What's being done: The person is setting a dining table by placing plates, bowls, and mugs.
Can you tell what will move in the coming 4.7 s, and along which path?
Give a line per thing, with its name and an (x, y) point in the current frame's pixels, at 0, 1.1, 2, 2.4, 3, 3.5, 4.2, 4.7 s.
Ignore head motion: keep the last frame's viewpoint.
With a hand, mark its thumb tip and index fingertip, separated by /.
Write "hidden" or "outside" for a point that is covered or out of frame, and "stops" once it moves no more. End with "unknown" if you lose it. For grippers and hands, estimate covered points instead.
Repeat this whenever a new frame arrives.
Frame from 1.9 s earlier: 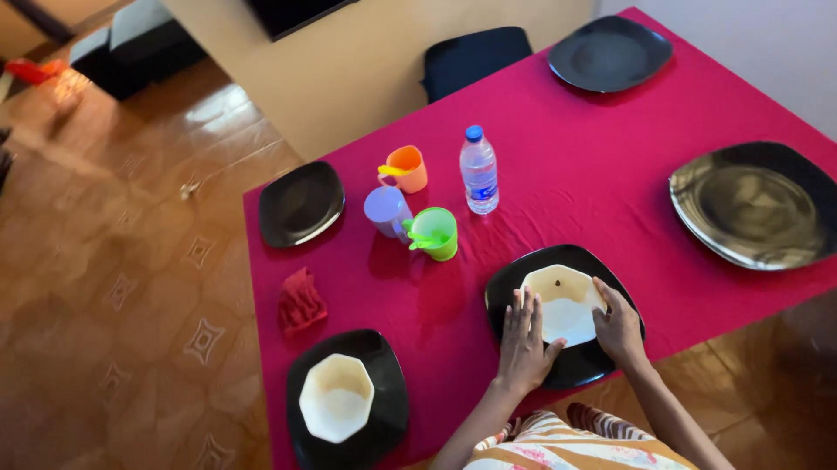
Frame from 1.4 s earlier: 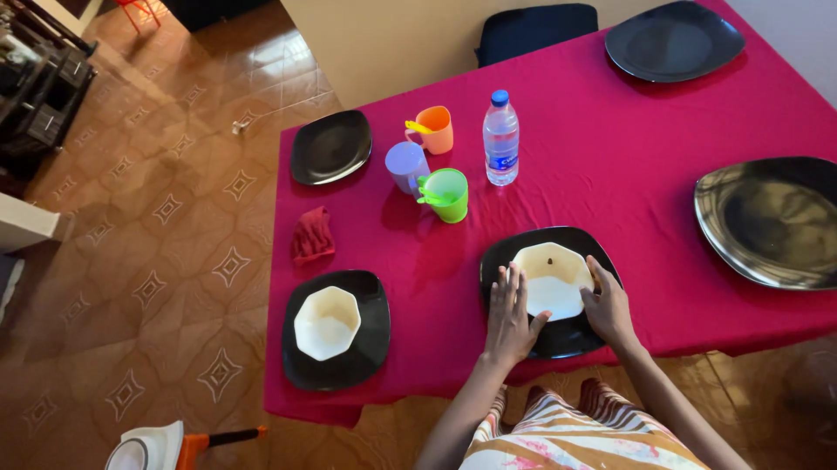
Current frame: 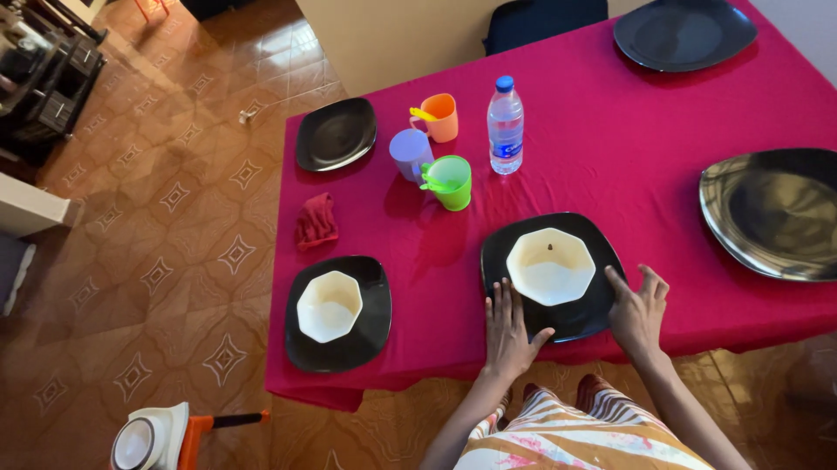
left hand: (556, 331)/(510, 285) (538, 322)/(508, 274) (423, 298)/(406, 253) (378, 340)/(361, 293) (331, 374)/(316, 324) (307, 354)/(300, 304) (280, 350)/(288, 296) (267, 363)/(275, 311)
right hand: (620, 294)/(610, 269) (615, 290)/(619, 284) (439, 318)/(461, 287) (382, 357)/(406, 322) (341, 376)/(357, 335) (319, 358)/(338, 325) (283, 346)/(300, 327) (269, 369)/(287, 362)

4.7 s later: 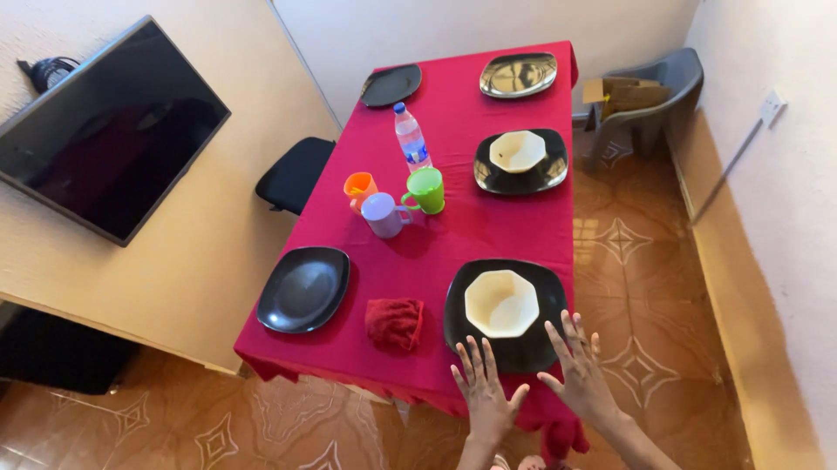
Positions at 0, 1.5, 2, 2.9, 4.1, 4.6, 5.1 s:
left hand: (529, 387)/(480, 341) outside/(465, 446) outside outside outside outside outside
right hand: (539, 377)/(545, 319) outside outside outside outside outside outside

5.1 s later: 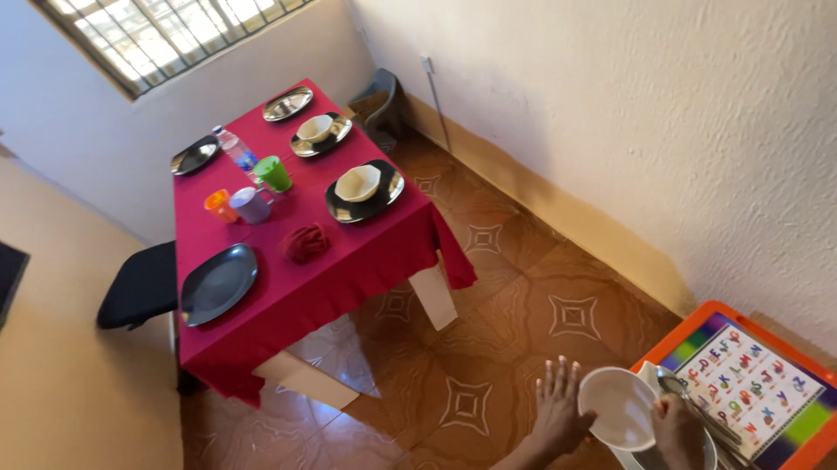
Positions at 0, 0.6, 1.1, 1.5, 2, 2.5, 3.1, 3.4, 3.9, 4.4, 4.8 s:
round white bowl: (619, 409) (487, 330) (416, 275) (394, 241) (409, 191) (436, 126) (439, 106) (426, 92) (395, 91) (369, 80) (351, 62)
left hand: (596, 416)/(573, 363) (463, 343)/(459, 324) (392, 287)/(390, 269) (374, 253)/(373, 239) (384, 191)/(387, 184) (412, 125)/(417, 123) (415, 101)/(418, 101) (403, 85)/(407, 85) (375, 85)/(374, 91) (352, 71)/(350, 79) (337, 56)/(336, 63)
right hand: (656, 401)/(664, 401) (516, 314)/(521, 310) (437, 261)/(437, 246) (400, 232)/(410, 210) (424, 184)/(429, 174) (453, 118)/(454, 109) (457, 97)/(457, 89) (443, 85)/(441, 77) (408, 81)/(405, 74) (381, 69)/(376, 65) (361, 47)/(354, 46)

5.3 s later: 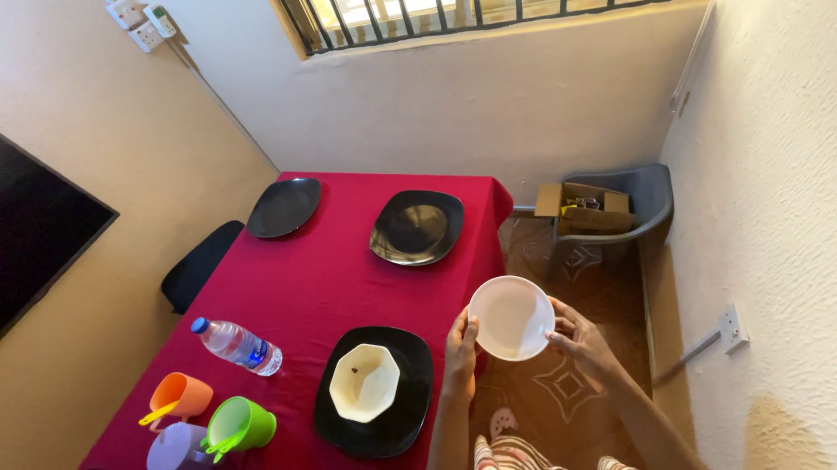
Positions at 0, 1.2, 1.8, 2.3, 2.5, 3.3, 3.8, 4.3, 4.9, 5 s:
round white bowl: (510, 317) (436, 201) (416, 203) (414, 210) (414, 211) (413, 210) (411, 209) (417, 212) stops
left hand: (474, 317)/(473, 304) (409, 208)/(411, 209) (391, 212)/(398, 213) (391, 219)/(396, 220) (392, 219)/(396, 221) (393, 218)/(390, 223) (393, 217)/(387, 224) (391, 225)/(386, 232) (401, 304)/(392, 303) (395, 328)/(384, 324)
right hand: (545, 334)/(546, 300) (459, 217)/(460, 193) (438, 220)/(438, 192) (435, 226)/(437, 198) (435, 228)/(438, 199) (434, 231)/(437, 198) (436, 230)/(438, 201) (449, 231)/(449, 203) (453, 291)/(449, 259) (448, 306)/(442, 274)

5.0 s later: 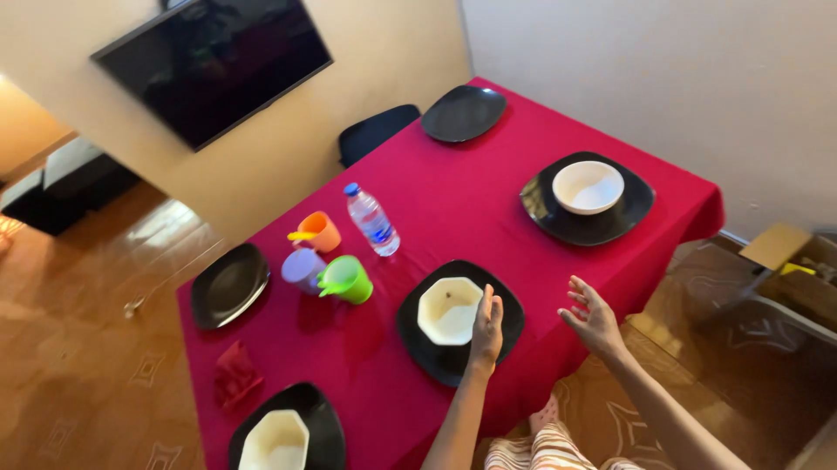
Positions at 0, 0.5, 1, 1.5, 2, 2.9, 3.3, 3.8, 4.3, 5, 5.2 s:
left hand: (495, 298)/(488, 285) (411, 355)/(411, 332) (268, 389)/(282, 366) (252, 441)/(280, 408) outside outside/(211, 451) (195, 443)/(207, 395) (177, 443)/(192, 397) (168, 447)/(166, 407) (179, 402)/(170, 369) (167, 397)/(165, 363)
right hand: (561, 310)/(575, 275) (505, 346)/(515, 305) (379, 378)/(394, 339) (359, 450)/(384, 410) outside outside outside outside outside (171, 421)/(184, 389) (163, 416)/(182, 387)

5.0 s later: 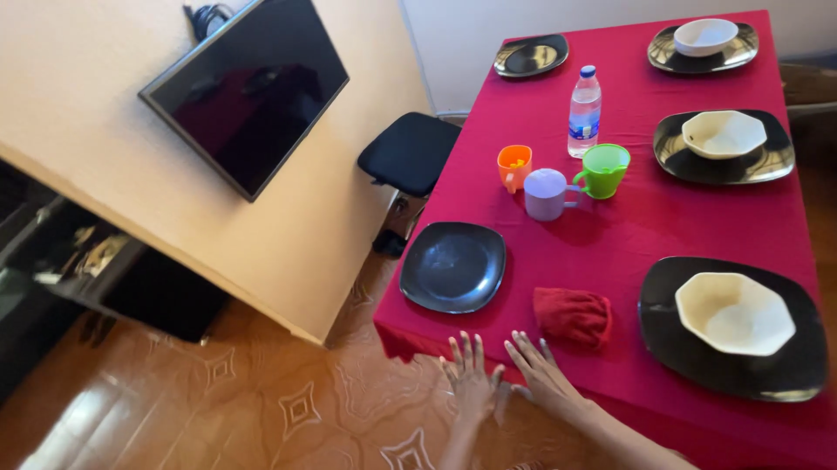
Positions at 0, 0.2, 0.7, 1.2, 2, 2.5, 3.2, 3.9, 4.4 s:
left hand: (504, 363)/(475, 334) (493, 363)/(466, 332) (505, 352)/(479, 311) (521, 441)/(495, 389) outside outside outside outside outside
right hand: (511, 387)/(506, 341) (500, 388)/(503, 340) (536, 371)/(566, 334) (562, 469)/(604, 431) outside outside outside outside outside

